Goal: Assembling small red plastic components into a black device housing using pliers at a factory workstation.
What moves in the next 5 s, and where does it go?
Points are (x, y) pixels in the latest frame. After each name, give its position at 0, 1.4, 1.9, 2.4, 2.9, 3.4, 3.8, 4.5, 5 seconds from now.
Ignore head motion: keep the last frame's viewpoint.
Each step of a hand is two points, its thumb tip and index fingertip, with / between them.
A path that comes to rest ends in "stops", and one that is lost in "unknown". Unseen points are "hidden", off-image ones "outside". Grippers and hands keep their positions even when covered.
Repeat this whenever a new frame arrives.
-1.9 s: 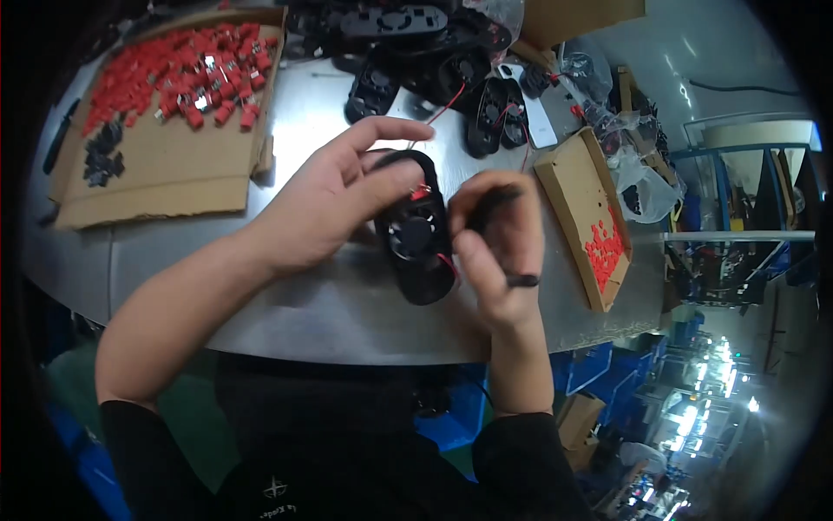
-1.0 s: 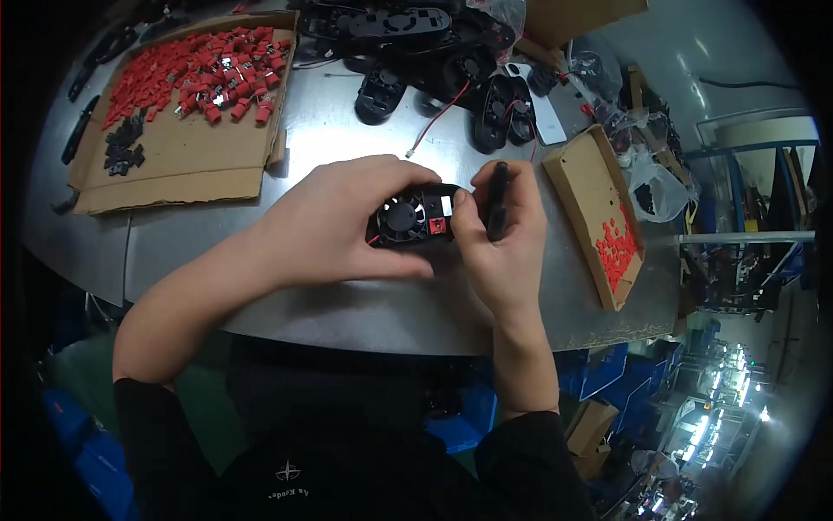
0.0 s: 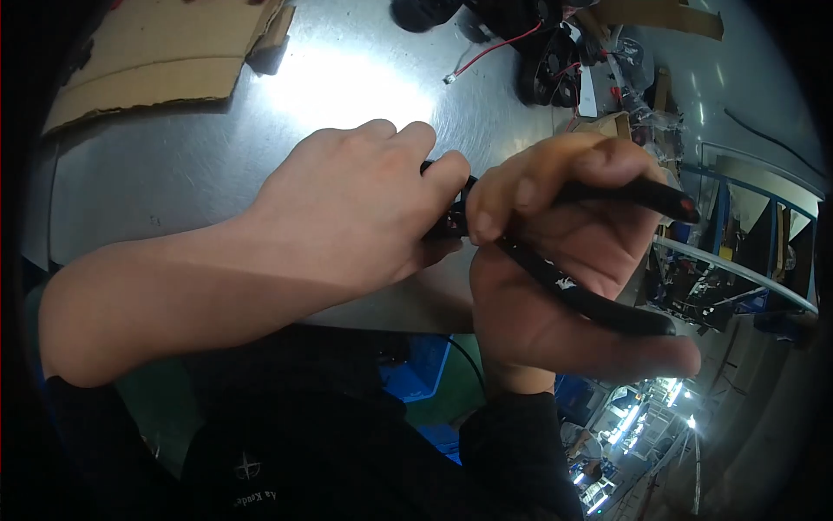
black fan housing: (445, 208) (444, 242) (424, 233) (461, 196) (471, 200) (477, 200) (477, 196) (478, 197) outside
black-handled pliers: (547, 241) (647, 306) (581, 347) (605, 262) (576, 247) (565, 270) (559, 263) (563, 261) (584, 169)
left hand: (424, 238)/(432, 179) (402, 244)/(442, 199) (410, 256)/(445, 217) (439, 224)/(464, 167) (432, 212)/(461, 170) (445, 216)/(460, 170) (446, 219)/(455, 164) (434, 219)/(463, 163) unknown
right hand: (688, 406)/(608, 138) (713, 301)/(572, 318) (694, 345)/(525, 333) (676, 364)/(631, 191) (658, 385)/(624, 201) (624, 425)/(602, 242) (626, 424)/(633, 236) (648, 408)/(633, 238) (621, 166)/(578, 117)

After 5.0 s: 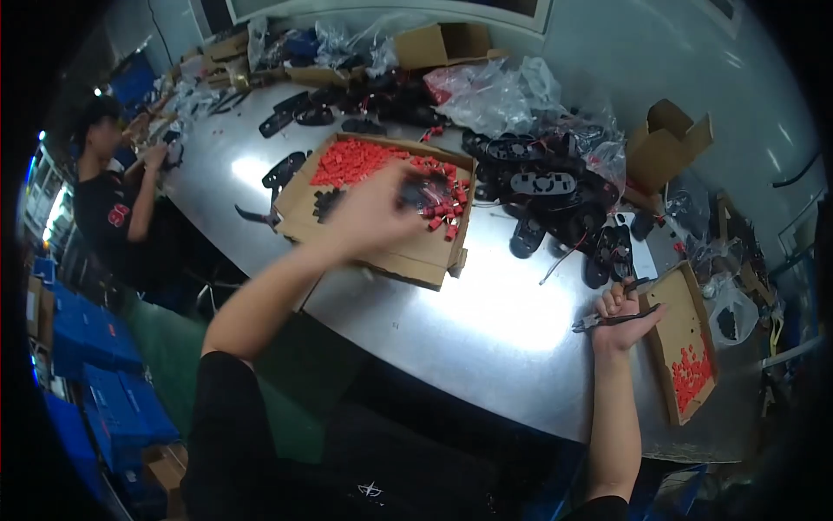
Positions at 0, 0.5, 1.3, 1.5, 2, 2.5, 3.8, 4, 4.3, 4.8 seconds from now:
black-handled pliers: (614, 313) (607, 306) (587, 305) stops
black fan housing: hidden hidden (474, 237) (452, 341) (385, 373) (500, 266) (520, 292) (519, 289) (518, 282) (530, 311)
red plug with metal tip: hidden hidden hidden (430, 225) (394, 221) (582, 275) (517, 311) (512, 309) stops
left hand: (418, 220)/(413, 182) (383, 119)/(377, 111) (461, 251)/(464, 227) (445, 360)/(447, 316) (388, 392)/(373, 355) (482, 247)/(515, 267) (516, 281)/(529, 269) (514, 279)/(527, 279) (515, 266)/(530, 266) (514, 327)/(533, 300)
right hand: (669, 303)/(627, 281) (658, 294)/(614, 274) (543, 334)/(573, 264) (530, 309)/(553, 269) (410, 223)/(431, 218) (576, 275)/(583, 266) (507, 332)/(513, 320) (505, 327)/(511, 315) (510, 317)/(512, 304) (579, 308)/(570, 293)

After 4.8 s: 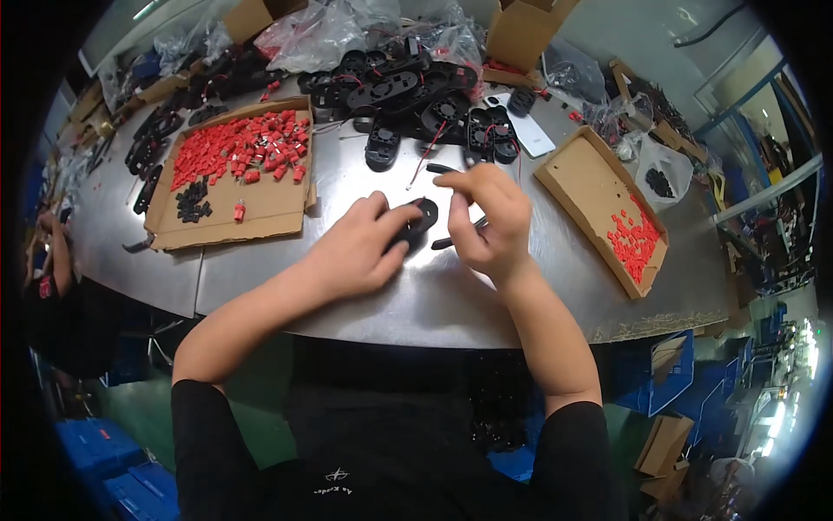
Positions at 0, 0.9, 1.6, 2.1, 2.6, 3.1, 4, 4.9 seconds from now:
black fan housing: (411, 224) (397, 246) (406, 247) (432, 240) (424, 266) (438, 274) (418, 281) (423, 281)
red plug with metal tip: (370, 223) (371, 225) (377, 229) hidden hidden hidden (393, 254) (393, 256)
small red plastic clip: hidden hidden hidden hidden (223, 182) (374, 169) (419, 246) (439, 222)
left hand: (399, 247)/(411, 211) (395, 270)/(393, 221) (412, 271)/(405, 229) (420, 263)/(426, 214) (435, 245)/(430, 226) (425, 294)/(423, 256) (410, 304)/(413, 256) (413, 307)/(416, 260)
right hand: (456, 199)/(437, 186) (416, 216)/(433, 235) (417, 226)/(431, 230) (256, 185)/(247, 180) (227, 178)/(226, 171) (372, 168)/(381, 166) (428, 248)/(432, 233) (445, 233)/(446, 217)

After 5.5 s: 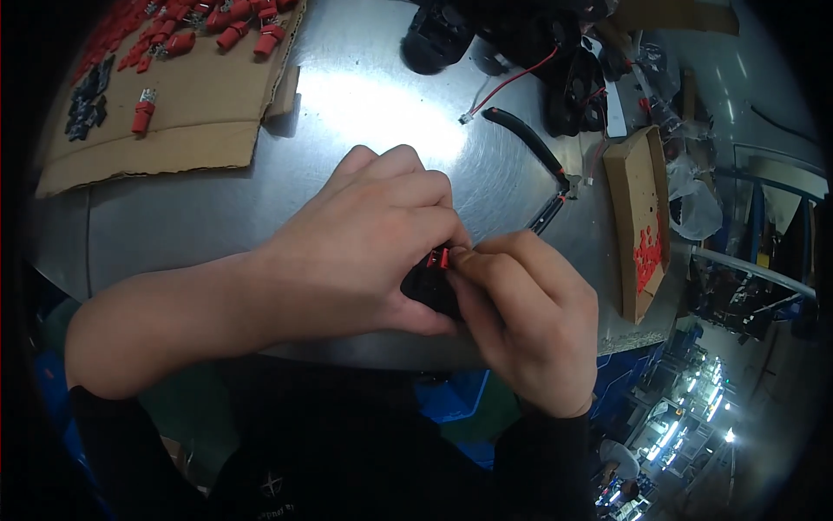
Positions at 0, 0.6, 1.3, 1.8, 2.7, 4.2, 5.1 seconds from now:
black-handled pliers: (544, 176) (544, 176) (522, 191) (635, 311) (534, 249) (478, 272) (449, 281)
black fan housing: (433, 283) (436, 286) (464, 281) (464, 273) (458, 249) (466, 285) (468, 316)
left hand: (438, 311)/(450, 253) (440, 312)/(447, 250) (439, 320)/(458, 244) (445, 308)/(448, 236) (450, 289)/(433, 229) (435, 303)/(443, 244) (424, 331)/(451, 277)
right hand: (466, 278)/(473, 265) (461, 290)/(460, 272) (516, 234)/(508, 132) (751, 384)/(774, 225) (719, 350)/(564, 163) (723, 362)/(642, 335) (731, 343)/(615, 433)

